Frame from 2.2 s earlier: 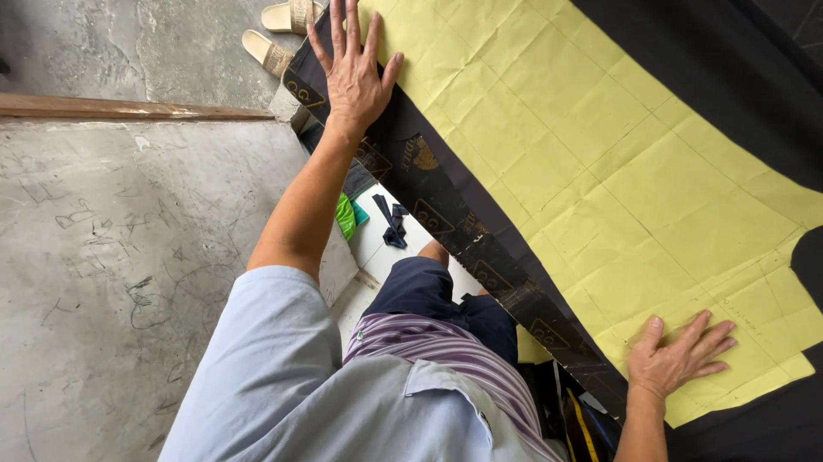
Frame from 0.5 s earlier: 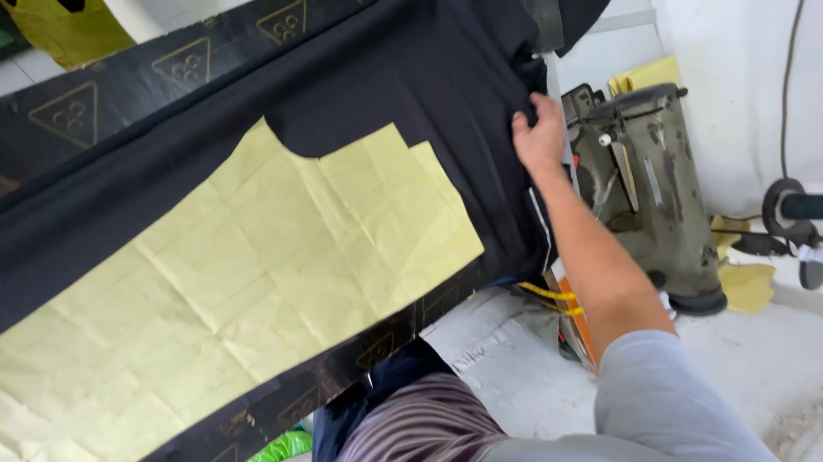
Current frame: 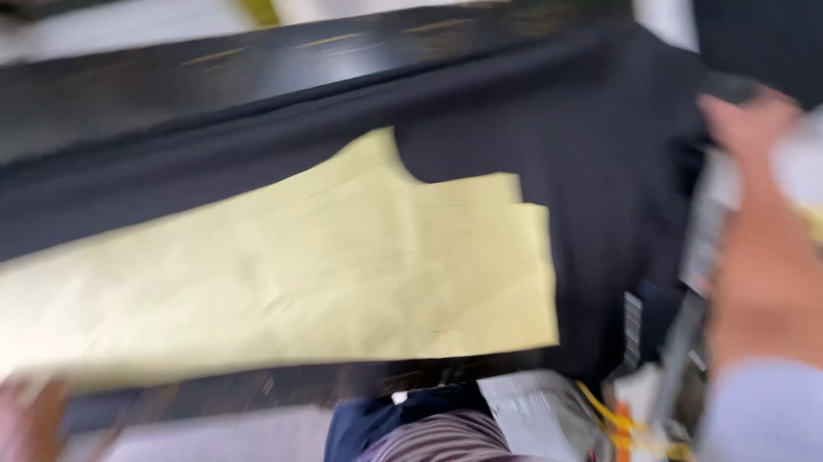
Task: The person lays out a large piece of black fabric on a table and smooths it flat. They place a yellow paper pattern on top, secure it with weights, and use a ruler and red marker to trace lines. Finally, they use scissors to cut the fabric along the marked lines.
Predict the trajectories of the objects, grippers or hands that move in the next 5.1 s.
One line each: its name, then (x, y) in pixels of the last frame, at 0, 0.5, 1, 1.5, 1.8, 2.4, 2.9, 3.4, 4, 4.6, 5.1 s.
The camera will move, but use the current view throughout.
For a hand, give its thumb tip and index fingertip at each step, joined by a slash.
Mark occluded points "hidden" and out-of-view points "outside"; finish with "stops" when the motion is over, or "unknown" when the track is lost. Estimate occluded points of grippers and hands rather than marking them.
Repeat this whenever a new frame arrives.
yellow paper trouser pattern: (283, 276) (283, 276) (283, 276) (161, 279) (174, 281) (267, 285) (267, 285) (267, 285) (267, 285) (267, 285) (239, 256)
rectangular dark stone weight: (730, 90) (445, 205) (146, 325) (175, 322) stops
large black fabric: (424, 122) (424, 122) (424, 122) (424, 122) (424, 122) (424, 122) (424, 122) (424, 122) (424, 122) (424, 122) (206, 161)
left hand: (300, 399)/(298, 413) (55, 388)/(3, 393) (45, 395)/outside outside outside (10, 378)/outside (43, 378)/outside (50, 380)/outside (21, 421)/outside outside outside

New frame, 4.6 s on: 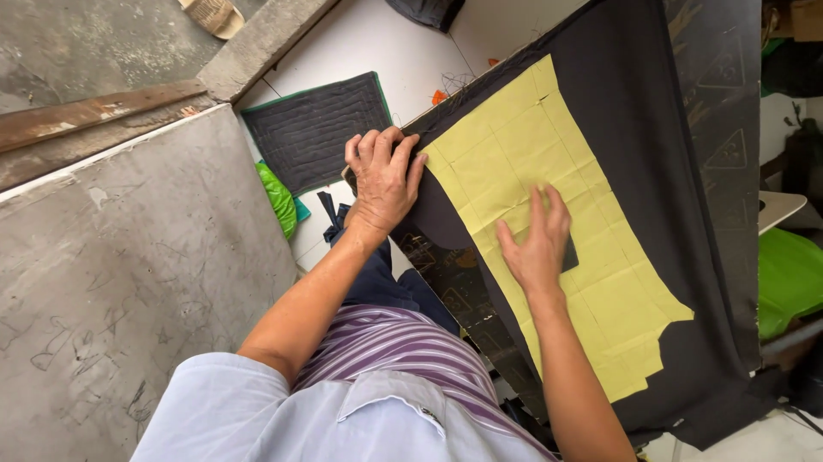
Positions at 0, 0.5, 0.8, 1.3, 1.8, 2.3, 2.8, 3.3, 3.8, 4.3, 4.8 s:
rectangular dark stone weight: (564, 253) (564, 253) (564, 253) (564, 253) (547, 247) (545, 239) (518, 210) (511, 204) stops
left hand: (424, 154)/(416, 140) (428, 163)/(434, 157) (422, 157)/(424, 138) (420, 153)/(424, 135) (445, 152)/(403, 104) (439, 152)/(409, 111) (440, 149)/(413, 110) (441, 151)/(414, 110) (445, 153)/(414, 108) (445, 153)/(413, 110) (443, 157)/(423, 122)
right hand: (498, 225)/(532, 186) (470, 186)/(493, 146) (469, 187)/(492, 147) (470, 187)/(494, 147) (511, 265)/(564, 228) (524, 254)/(569, 222) (503, 232)/(541, 193) (498, 227)/(537, 186) (498, 230)/(537, 188) (501, 245)/(559, 214) (568, 360)/(597, 354)

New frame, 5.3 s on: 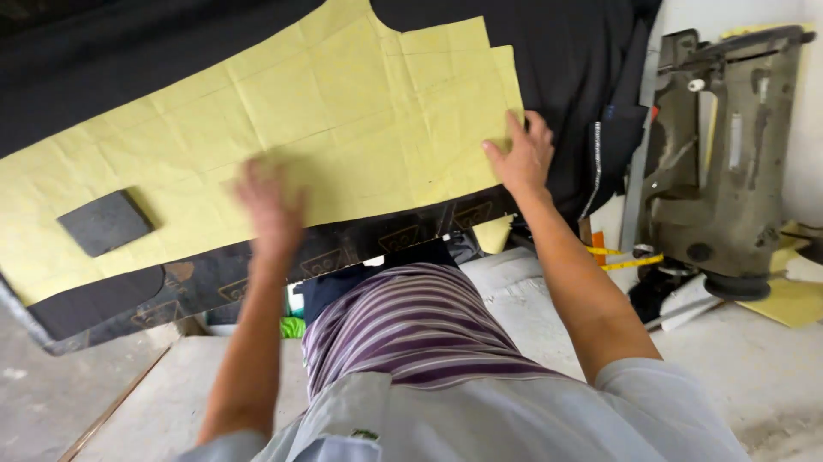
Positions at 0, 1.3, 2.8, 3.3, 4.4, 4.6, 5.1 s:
yellow paper trouser pattern: (264, 154) (297, 150) (279, 150) stops
irregular dark stone weight: hidden hidden hidden outside (541, 21) (428, 99) (412, 118)
large black fabric: (257, 26) (257, 26) (257, 26) outside outside stops
right hand: (484, 150)/(506, 120) (523, 125)/(534, 132) (620, 31)/(659, 16) outside/(627, 2) (550, 31)/(565, 6) (434, 99)/(441, 83) (422, 109)/(430, 83)

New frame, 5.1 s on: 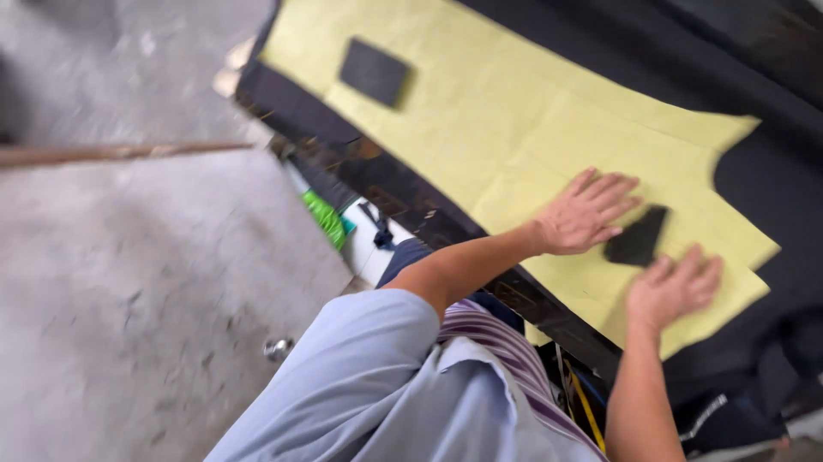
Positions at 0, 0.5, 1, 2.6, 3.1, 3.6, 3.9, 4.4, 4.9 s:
yellow paper trouser pattern: (514, 148) (514, 148) (532, 141) (554, 127) stops
short black ruler: hidden hidden hidden hidden (796, 366) (796, 366) (772, 381) (755, 371) (753, 368)
red tailor's chalk: (779, 439) (779, 439) (779, 439) (779, 439) (779, 439) (779, 439) (779, 439) (778, 447) (767, 453)
long silver metal ruler: (817, 413) (817, 413) (817, 413) (817, 413) (817, 413) (772, 431) (769, 445) (783, 426) (790, 427)
large black fabric: (682, 71) (682, 71) (682, 71) (682, 71) (813, 216) (793, 190) (764, 176) stops
left hand: (620, 228)/(638, 194) (429, 158)/(424, 118) (367, 106)/(356, 88) (487, 107)/(494, 76) outside (722, 447)/(719, 434) (781, 399)/(816, 402) (786, 392)/(812, 393) (785, 388)/(800, 389)
right hand: (668, 255)/(696, 244) (652, 252)/(686, 239) (651, 251)/(684, 240) (705, 426)/(717, 429) (696, 458)/outside (733, 458)/outside outside outside/(788, 460) outside

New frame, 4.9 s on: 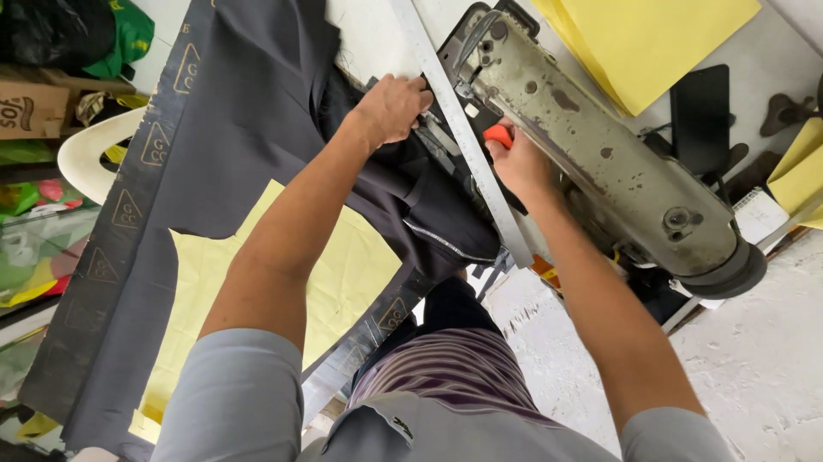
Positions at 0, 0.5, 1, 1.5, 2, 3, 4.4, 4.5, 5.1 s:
short black ruler: (422, 131) (419, 109) (430, 113) (367, 180) (308, 243) (344, 219) (330, 208) (331, 209) (343, 222)
red tailor's chalk: (498, 136) (463, 172) (496, 169) (514, 188) (412, 252) (382, 206) (288, 156) (298, 162) (355, 208)
long silver metal ruler: (457, 122) (288, 223) stops
left hand: (415, 128)/(420, 106) (401, 89)/(391, 68) (397, 99)/(400, 79) unknown
right hand: (491, 142)/(496, 140) (462, 180)/(457, 170) (494, 175)/(491, 163) (504, 191)/(510, 172) (396, 269)/(391, 250) (367, 223)/(367, 220) (270, 168)/(283, 168) (275, 171)/(287, 172) (338, 215)/(347, 218)

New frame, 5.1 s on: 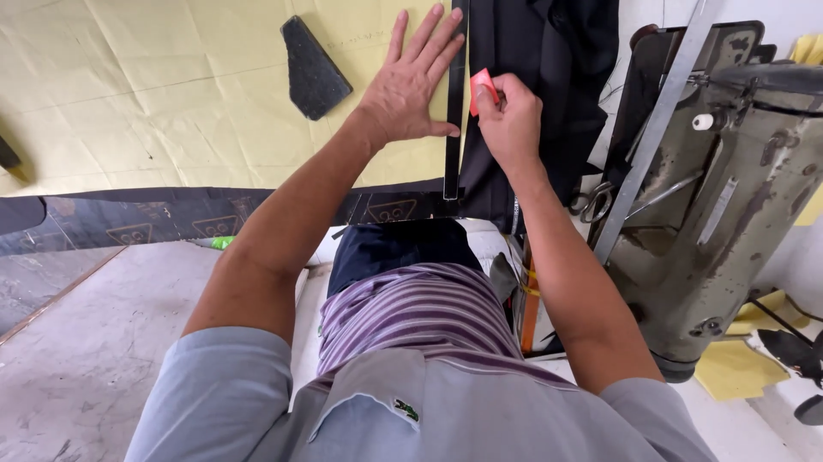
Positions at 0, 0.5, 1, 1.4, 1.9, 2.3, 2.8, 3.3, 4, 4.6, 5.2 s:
short black ruler: (455, 90) (456, 95) (455, 78) (448, 73) (445, 81) (447, 85) (445, 72) (385, 87) (370, 57) (347, 10) (364, 7)
red tailor's chalk: (482, 90) (472, 162) (495, 105) (498, 96) (476, 97) (468, 102) (542, 120) (497, 112) outside outside outside
large black fabric: (521, 45) (521, 45) (521, 45) (521, 45) (521, 45) (521, 45) (485, 63) outside stops
left hand: (461, 135)/(464, 33) (464, 136)/(464, 35) (462, 135)/(464, 35) (483, 123)/(461, 52) (456, 109)/(455, 58) (455, 113)/(456, 60) (460, 115)/(456, 53) (432, 138)/(390, 74) (417, 85)/(356, 31) (409, 21)/outside (413, 9)/(313, 2)
right hand: (482, 86)/(485, 97) (476, 161)/(484, 175) (498, 112)/(497, 109) (497, 98)/(496, 90) (476, 98)/(470, 94) (475, 100)/(470, 97) (569, 132)/(560, 137) (497, 117)/(498, 106) outside outside outside

